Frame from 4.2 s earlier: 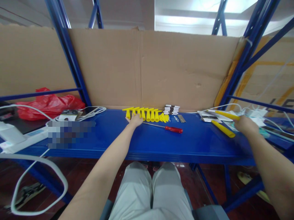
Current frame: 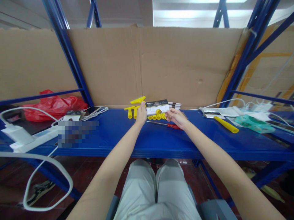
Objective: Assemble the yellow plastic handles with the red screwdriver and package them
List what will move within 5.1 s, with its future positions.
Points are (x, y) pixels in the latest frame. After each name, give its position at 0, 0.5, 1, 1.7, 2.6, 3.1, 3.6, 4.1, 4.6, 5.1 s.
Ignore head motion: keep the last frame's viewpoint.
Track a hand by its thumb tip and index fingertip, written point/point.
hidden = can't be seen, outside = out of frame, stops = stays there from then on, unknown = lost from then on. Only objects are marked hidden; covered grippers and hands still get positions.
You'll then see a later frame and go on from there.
yellow T-shaped plastic scraper: (147, 106) (147, 107) (143, 104) (140, 105) (143, 107) (143, 107) (144, 106) (146, 106) (148, 107) (148, 110)
black and white cardboard sleeve: (157, 108) (158, 107) (157, 111) (165, 109) (174, 106) (174, 104) (174, 102) stops
left hand: (142, 100)/(150, 103) (144, 101)/(150, 103) (152, 105)/(149, 103) (146, 104)/(142, 104) (148, 106)/(145, 105) (148, 107)/(146, 105) (150, 108)/(147, 106) (151, 108)/(148, 106) (150, 109)/(146, 102) (154, 108)/(152, 105)
right hand: (166, 111)/(168, 114) (166, 110)/(168, 113) (165, 112)/(166, 114) (171, 105)/(174, 108) (178, 105)/(180, 106) (181, 102)/(183, 102) (179, 100)/(179, 99) (176, 103)/(179, 99) (179, 108)/(181, 105) (180, 110)/(181, 107)

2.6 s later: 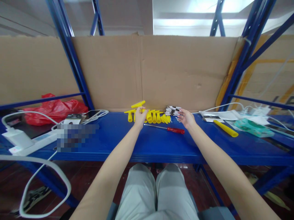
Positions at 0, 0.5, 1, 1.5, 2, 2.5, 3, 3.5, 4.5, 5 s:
yellow T-shaped plastic scraper: (143, 111) (144, 110) (145, 110) (146, 110) (148, 111) (148, 113) (149, 120) (148, 125) (146, 128) (145, 129)
left hand: (148, 110)/(145, 109) (148, 111)/(146, 109) (150, 111)/(148, 109) (151, 112)/(149, 110) (150, 112)/(147, 105) (154, 111)/(152, 109) (154, 112)/(152, 112) (154, 115)/(155, 116) (154, 121)/(154, 120) (154, 119)/(150, 115)
right hand: (178, 109)/(180, 109) (181, 106)/(182, 106) (179, 104)/(179, 103) (176, 106)/(179, 103) (179, 112)/(181, 108) (180, 114)/(181, 111) (178, 115)/(178, 112) (177, 116)/(176, 114) (172, 119)/(172, 119) (172, 119)/(171, 120)

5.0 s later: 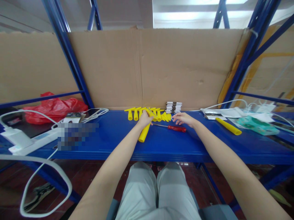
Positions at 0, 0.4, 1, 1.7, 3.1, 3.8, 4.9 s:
red-handled screwdriver: (170, 127) (170, 127) (170, 127) (172, 126) (177, 114) stops
left hand: (154, 117)/(151, 113) (149, 115)/(147, 111) (149, 116)/(147, 111) (149, 116)/(147, 112) (148, 116)/(147, 112) (149, 116)/(148, 112) (151, 119)/(151, 110)
right hand: (173, 117)/(172, 118) (173, 118)/(172, 119) (171, 126)/(172, 126) (174, 128)/(175, 126) (180, 115)/(179, 114) (179, 115)/(178, 114) (178, 116)/(180, 117)

